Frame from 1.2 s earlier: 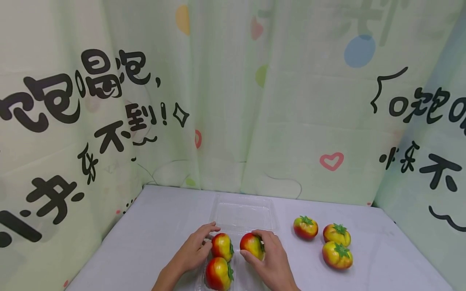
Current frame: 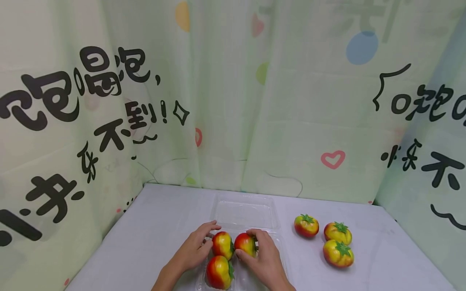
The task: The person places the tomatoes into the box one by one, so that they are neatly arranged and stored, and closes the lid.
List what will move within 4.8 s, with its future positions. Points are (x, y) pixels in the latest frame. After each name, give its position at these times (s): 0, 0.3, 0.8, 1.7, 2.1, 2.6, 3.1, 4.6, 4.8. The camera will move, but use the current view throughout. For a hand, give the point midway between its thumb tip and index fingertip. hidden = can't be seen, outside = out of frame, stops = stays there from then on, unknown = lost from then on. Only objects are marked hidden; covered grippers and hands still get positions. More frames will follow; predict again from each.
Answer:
right hand: (247, 239) (247, 239) (248, 239) (269, 235) (279, 231) (294, 226) (305, 226) (329, 228) (330, 229)

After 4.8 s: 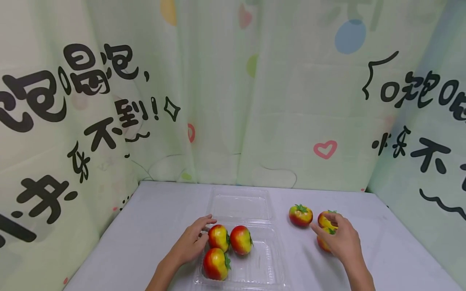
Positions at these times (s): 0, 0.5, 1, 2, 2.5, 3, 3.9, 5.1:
red and yellow tomato: (329, 240) (329, 240) (331, 240) (334, 239) (333, 239) (325, 234) (315, 228) (294, 228)
right hand: (323, 218) (325, 220) (329, 223) (334, 235) (333, 234) (326, 229) (315, 221) (294, 223)

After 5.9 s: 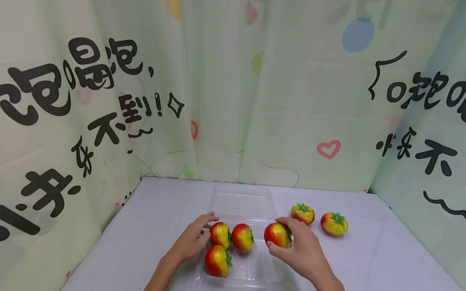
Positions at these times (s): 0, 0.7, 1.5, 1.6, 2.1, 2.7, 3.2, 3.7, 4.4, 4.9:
red and yellow tomato: (277, 236) (265, 243) (255, 251) (254, 252) (250, 255) (245, 259) (242, 262) stops
right hand: (277, 231) (263, 239) (253, 247) (252, 247) (248, 251) (243, 254) (241, 255) (241, 254) (244, 251) (251, 243)

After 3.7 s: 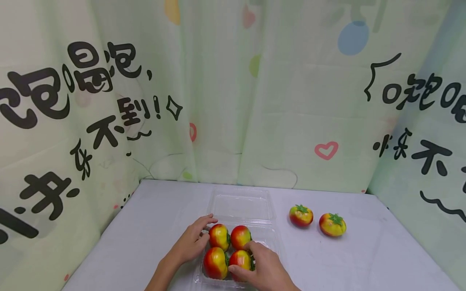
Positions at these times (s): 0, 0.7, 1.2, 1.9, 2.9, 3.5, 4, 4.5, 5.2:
right hand: (240, 255) (243, 252) (250, 244) (266, 241) (290, 236) (299, 237) (304, 235) (310, 232) (320, 226)

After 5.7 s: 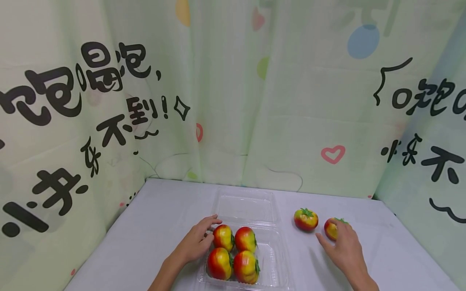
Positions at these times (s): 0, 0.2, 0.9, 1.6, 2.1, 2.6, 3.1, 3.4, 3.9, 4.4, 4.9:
right hand: (328, 227) (329, 226) (330, 224) (330, 227) (334, 227) (337, 227) (340, 227) (340, 227) (338, 228) (334, 228) (330, 227)

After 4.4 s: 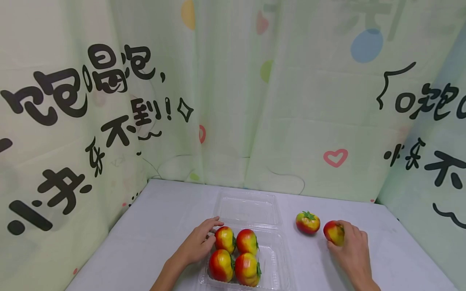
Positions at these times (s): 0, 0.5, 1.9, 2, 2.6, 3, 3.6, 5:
red and yellow tomato: (336, 233) (331, 231) (316, 228) (314, 227) (305, 227) (301, 226) (295, 227) (275, 237)
right hand: (336, 231) (332, 230) (317, 227) (315, 227) (307, 226) (303, 226) (296, 228) (276, 237)

